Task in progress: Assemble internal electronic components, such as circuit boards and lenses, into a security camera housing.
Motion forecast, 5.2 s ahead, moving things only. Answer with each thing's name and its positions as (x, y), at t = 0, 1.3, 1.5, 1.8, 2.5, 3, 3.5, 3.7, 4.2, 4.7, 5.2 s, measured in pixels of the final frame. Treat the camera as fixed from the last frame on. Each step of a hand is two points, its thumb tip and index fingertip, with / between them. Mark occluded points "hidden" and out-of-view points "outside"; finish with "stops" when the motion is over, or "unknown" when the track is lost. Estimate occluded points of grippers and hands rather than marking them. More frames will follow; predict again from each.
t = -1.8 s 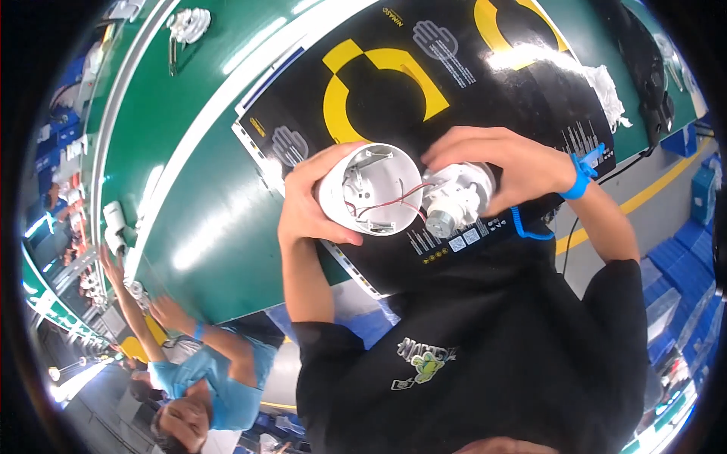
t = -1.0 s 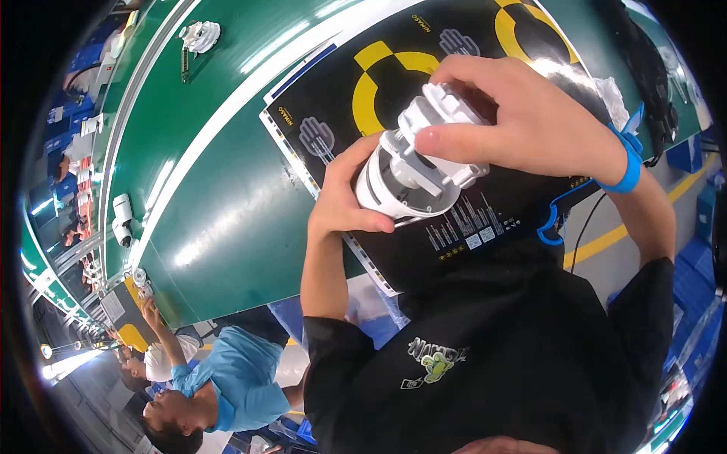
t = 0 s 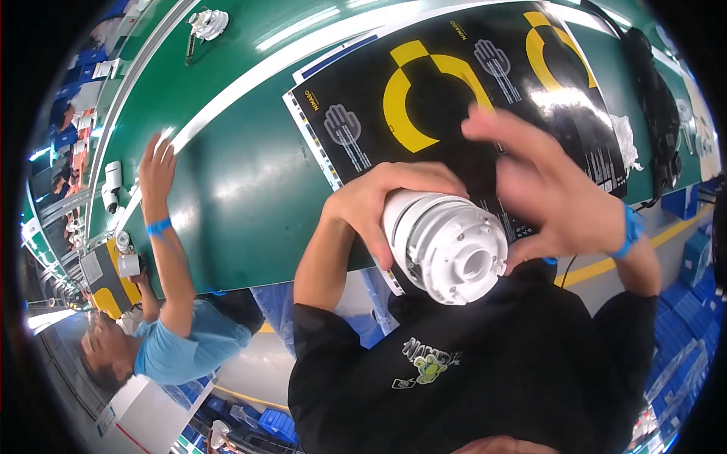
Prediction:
white cylindrical camera housing: (418, 227) (423, 146) (430, 148) (441, 149) (436, 149) (442, 171) (451, 168) (454, 170) (472, 175) (495, 184) (407, 137)
white round motor module: (460, 252) (470, 125) (483, 132) (486, 130) (470, 148) (488, 193) (498, 194) (505, 200) (522, 208) (525, 171) (465, 80)
left hand: (388, 275)/(462, 194) (508, 154)/(497, 72) (512, 159)/(518, 83) (535, 173)/(502, 71) (499, 194)/(472, 88) (498, 222)/(494, 165) (488, 217)/(497, 167) (496, 220)/(505, 171) (521, 215)/(528, 174) (537, 209)/(531, 119) (477, 104)/(449, 66)
right hand: (496, 253)/(475, 178) (445, 163)/(503, 97) (449, 158)/(514, 101) (449, 168)/(509, 97) (452, 159)/(520, 110) (470, 174)/(500, 120) (473, 168)/(514, 121) (474, 174)/(511, 125) (478, 180)/(506, 132) (475, 178)/(506, 117) (468, 182)/(502, 95)

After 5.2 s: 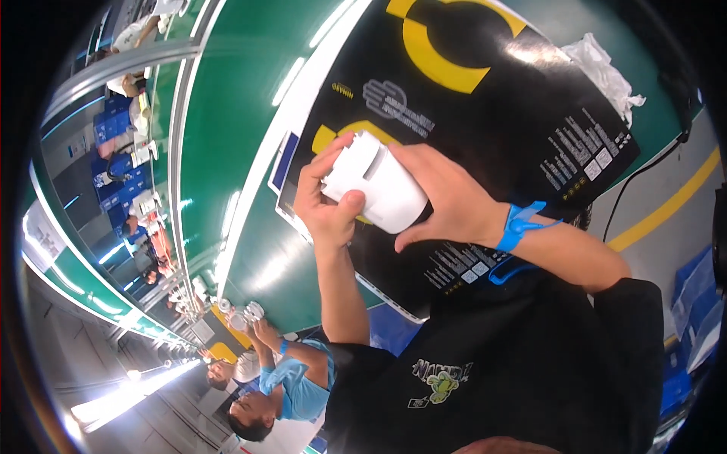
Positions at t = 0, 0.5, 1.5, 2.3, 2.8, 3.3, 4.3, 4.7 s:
white cylindrical camera housing: (381, 187) (262, 73) hidden hidden (201, 252) stops
white cylindrical camera housing: hidden hidden hidden (436, 295) (381, 308) (370, 211) (294, 188) (302, 188)
left hand: (359, 189)/(336, 152) (221, 63)/(223, 67) outside (437, 298)/(429, 299) (414, 319)/(339, 268) (392, 244)/(347, 184) (310, 215)/(287, 183) (317, 210)/(284, 181)
right hand: (400, 243)/(389, 150) (430, 209)/(433, 161) (457, 149)/(449, 106) (487, 176)/(472, 126) (410, 350)/(368, 275) unknown

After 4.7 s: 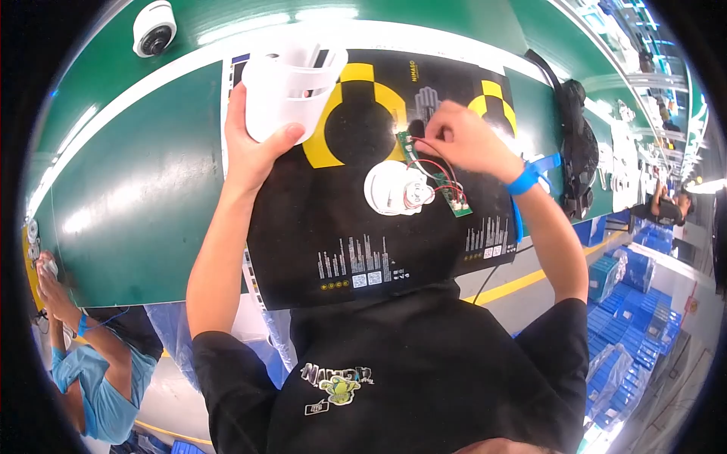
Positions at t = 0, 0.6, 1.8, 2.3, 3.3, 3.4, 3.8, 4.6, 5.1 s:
white cylindrical camera housing: (291, 93) (305, 93) (305, 100) (372, 64) stops
narrow green circuit board: (411, 153) (466, 137) (416, 156) stops
crumpled white cloth: hidden hidden (543, 195) (489, 271) (538, 244) (544, 242) (521, 260) (513, 245) (518, 250)
left hand: (301, 124)/(266, 74) (316, 138)/(277, 75) (317, 140)/(263, 75) (473, 296)/(491, 250) (515, 273)/(532, 249) (519, 269)/(536, 237) (511, 267)/(516, 261) (489, 267)/(486, 223) (480, 277)/(508, 264)
right hand: (421, 151)/(431, 137) (457, 133)/(456, 125) (537, 190)/(537, 182) (483, 272)/(492, 264) (508, 246)/(528, 220) (523, 230)/(529, 223) (492, 250)/(514, 223) (511, 282)/(549, 212) (506, 241)/(523, 215)

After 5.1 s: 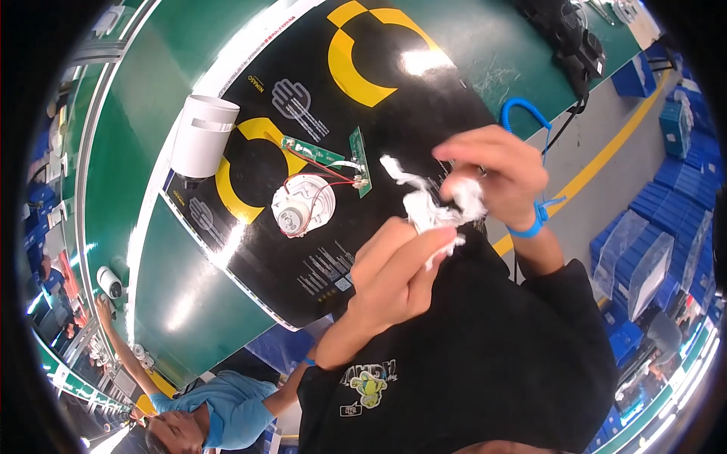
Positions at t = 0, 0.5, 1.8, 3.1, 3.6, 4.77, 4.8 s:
white cylindrical camera housing: (203, 136) (203, 136) (220, 168) (232, 207) stops
narrow green circuit board: (314, 153) (314, 153) (293, 83) (201, 174) (213, 168) (191, 192) (188, 195)
wide green circuit board: (360, 161) (360, 161) (334, 147) (290, 195) stops
crumpled white cloth: (440, 212) (425, 217) hidden outside stops
left hand: (435, 249)/(451, 227) (438, 247)/(406, 198) (261, 183)/(166, 181) (195, 235)/(224, 169) (195, 234)/(223, 176) stops
right hand: (443, 192)/(448, 143) (439, 207)/(419, 194) (344, 72)/(335, 64) (229, 151)/(227, 139) (239, 143)/(238, 134) (218, 156)/(217, 145) (214, 158)/(213, 147)

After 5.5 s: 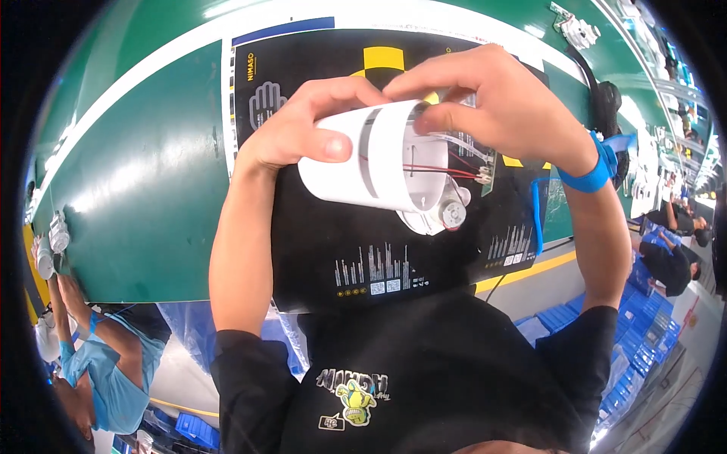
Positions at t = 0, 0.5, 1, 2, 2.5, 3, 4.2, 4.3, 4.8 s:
white cylindrical camera housing: (373, 155) (376, 160) (367, 157) (359, 163) (362, 179) (359, 177) (372, 177) (371, 168) (367, 173)
narrow green circuit board: (420, 117) (408, 119) (383, 118) (367, 130) (379, 141) (375, 136) hidden hidden hidden
wide green circuit board: (488, 168) (488, 168) (488, 168) (465, 185) (483, 217) (439, 241) (443, 231) (435, 220) (427, 223)
left hand: (339, 151)/(386, 113) (343, 174)/(384, 116) (323, 161)/(374, 114) (289, 164)/(371, 115) (296, 184)/(381, 133) (288, 187)/(374, 129) (328, 188)/(385, 132) (328, 178)/(380, 126) (318, 179)/(378, 132)
right hand: (434, 106)/(398, 82) (409, 120)/(397, 107) (421, 114)/(399, 99) (477, 159)/(478, 138) (507, 220)/(506, 188) (485, 261)/(487, 238) (456, 224)/(441, 170) (446, 208)/(428, 134) (431, 213)/(424, 110)

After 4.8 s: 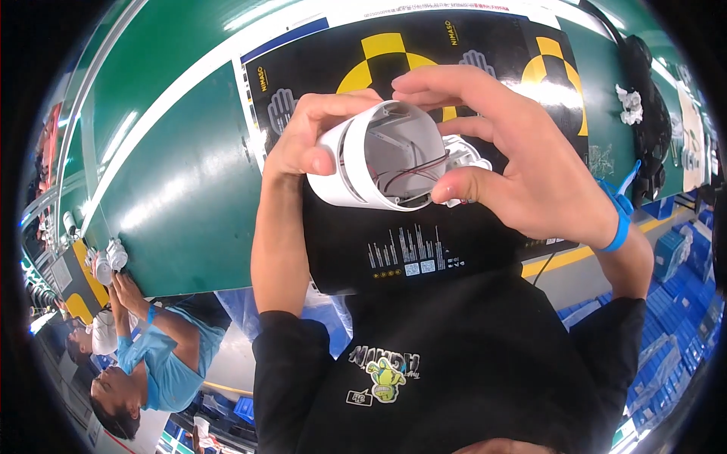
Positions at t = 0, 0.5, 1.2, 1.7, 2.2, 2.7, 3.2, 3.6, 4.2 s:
white cylindrical camera housing: (377, 157) (376, 156) (393, 185) (390, 180) (402, 156) (408, 168) (443, 135) (482, 135) (506, 172)
white round motor module: (463, 162) (463, 162) (476, 180) (483, 190) (496, 171) (457, 136) (453, 87) (473, 105) (509, 139)
wide green circuit board: (411, 200) (396, 203) (399, 209) (401, 212) hidden hidden hidden hidden hidden
left hand: (324, 169)/(388, 116) (323, 165)/(387, 111) (363, 205)/(397, 144) (352, 206)/(394, 137) (375, 179)/(401, 110) (359, 149)/(417, 103) (436, 145)/(395, 26) (472, 157)/(483, 53) (484, 189)/(563, 105)
right hand: (434, 189)/(398, 89) (413, 190)/(373, 74) (437, 217)/(380, 124) (497, 195)/(481, 160) (496, 202)/(502, 132) (513, 264)/(519, 82) (428, 173)/(455, 73) (424, 160)/(488, 79) (474, 207)/(468, 95)

